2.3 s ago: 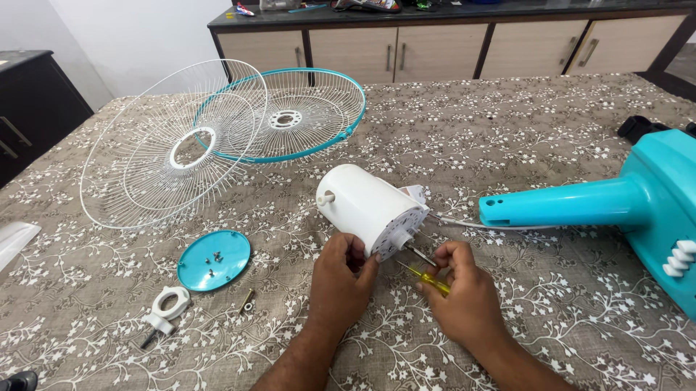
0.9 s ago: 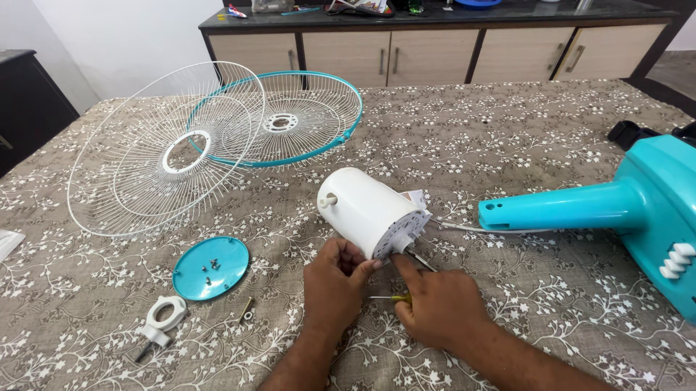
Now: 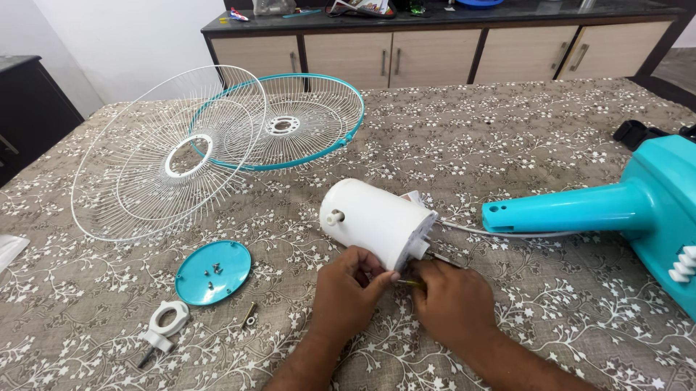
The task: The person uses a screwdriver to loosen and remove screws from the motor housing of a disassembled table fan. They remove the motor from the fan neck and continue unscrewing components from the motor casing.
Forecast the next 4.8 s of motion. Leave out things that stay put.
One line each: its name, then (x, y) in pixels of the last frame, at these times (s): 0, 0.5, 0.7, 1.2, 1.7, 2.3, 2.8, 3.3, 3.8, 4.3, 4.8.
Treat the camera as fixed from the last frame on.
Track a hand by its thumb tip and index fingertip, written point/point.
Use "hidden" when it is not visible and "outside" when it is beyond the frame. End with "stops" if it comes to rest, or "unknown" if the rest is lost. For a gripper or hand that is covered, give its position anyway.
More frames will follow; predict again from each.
yellow-handled screwdriver: (413, 283) (429, 270) (429, 266) hidden hidden hidden hidden (437, 268) stops
left hand: (394, 277)/(377, 273) (363, 255)/(329, 232) (357, 264)/(315, 216) (347, 262)/(321, 233) (348, 260)/(321, 232) (343, 259)/(322, 237) (344, 257)/(321, 236) (344, 257)/(322, 238) (345, 256)/(322, 237) (344, 258)/(323, 237) (351, 259)/(319, 235)
right hand: (415, 287)/(416, 270) (424, 265)/(428, 264) (422, 267)/(425, 254) (427, 266)/(432, 256) (425, 264)/(430, 257) (425, 263)/(430, 257) (424, 266)/(430, 258) (428, 263)/(434, 259) (433, 272)/(435, 262) (425, 265)/(432, 260) (425, 268)/(433, 262)

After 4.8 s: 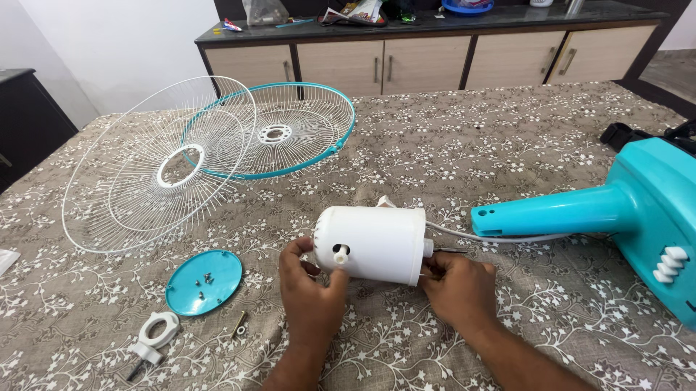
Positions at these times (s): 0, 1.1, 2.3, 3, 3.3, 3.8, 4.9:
white fan motor housing: (371, 243) (357, 228) (353, 224) stops
yellow-handled screwdriver: (426, 275) (438, 280) (408, 297) (402, 288) (398, 288) stops
left hand: (341, 269)/(309, 245) (372, 278)/(353, 267) (358, 274)/(341, 267) (354, 272)/(337, 265) (351, 267)/(335, 264) (387, 300)/(391, 283) (386, 291)/(375, 290)
right hand: (417, 275)/(425, 268) (435, 296)/(429, 296) (405, 303)/(401, 293) (403, 303)/(400, 291) (397, 302)/(398, 290) (391, 301)/(403, 290) (413, 297)/(401, 298)

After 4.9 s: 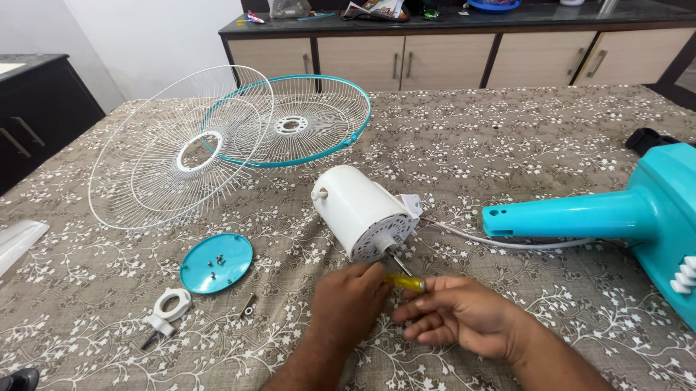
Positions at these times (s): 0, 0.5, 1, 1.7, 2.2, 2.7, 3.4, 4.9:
yellow-handled screwdriver: (400, 281) (406, 298) (408, 297) (405, 295) (400, 294) (399, 292) (405, 297) (404, 294)

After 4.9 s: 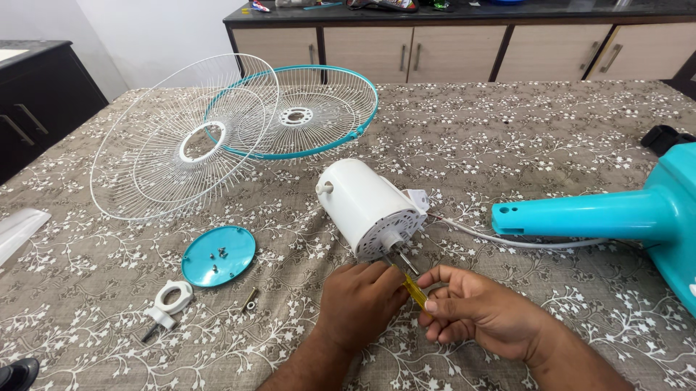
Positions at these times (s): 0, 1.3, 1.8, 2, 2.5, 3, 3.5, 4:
white fan motor housing: (368, 209) (369, 208) (367, 207) (365, 207) (366, 206) (367, 206) (365, 202) (350, 202)
yellow-handled screwdriver: (413, 289) (414, 281) (411, 283) (415, 292) (422, 286) (434, 265) (449, 256) (459, 249)
left hand: (409, 289)/(396, 284) (415, 297)/(418, 280) (411, 294)/(414, 277) (411, 293)/(407, 283) (384, 264)/(376, 248) (376, 265)/(375, 261) (369, 254)/(369, 259) (345, 247)/(338, 251)
right hand: (432, 298)/(423, 284) (426, 281)/(420, 277) (427, 280)/(420, 280) (433, 278)/(417, 287) (421, 297)/(430, 277) (437, 276)/(441, 268) (450, 266)/(454, 257) (461, 257)/(464, 250)

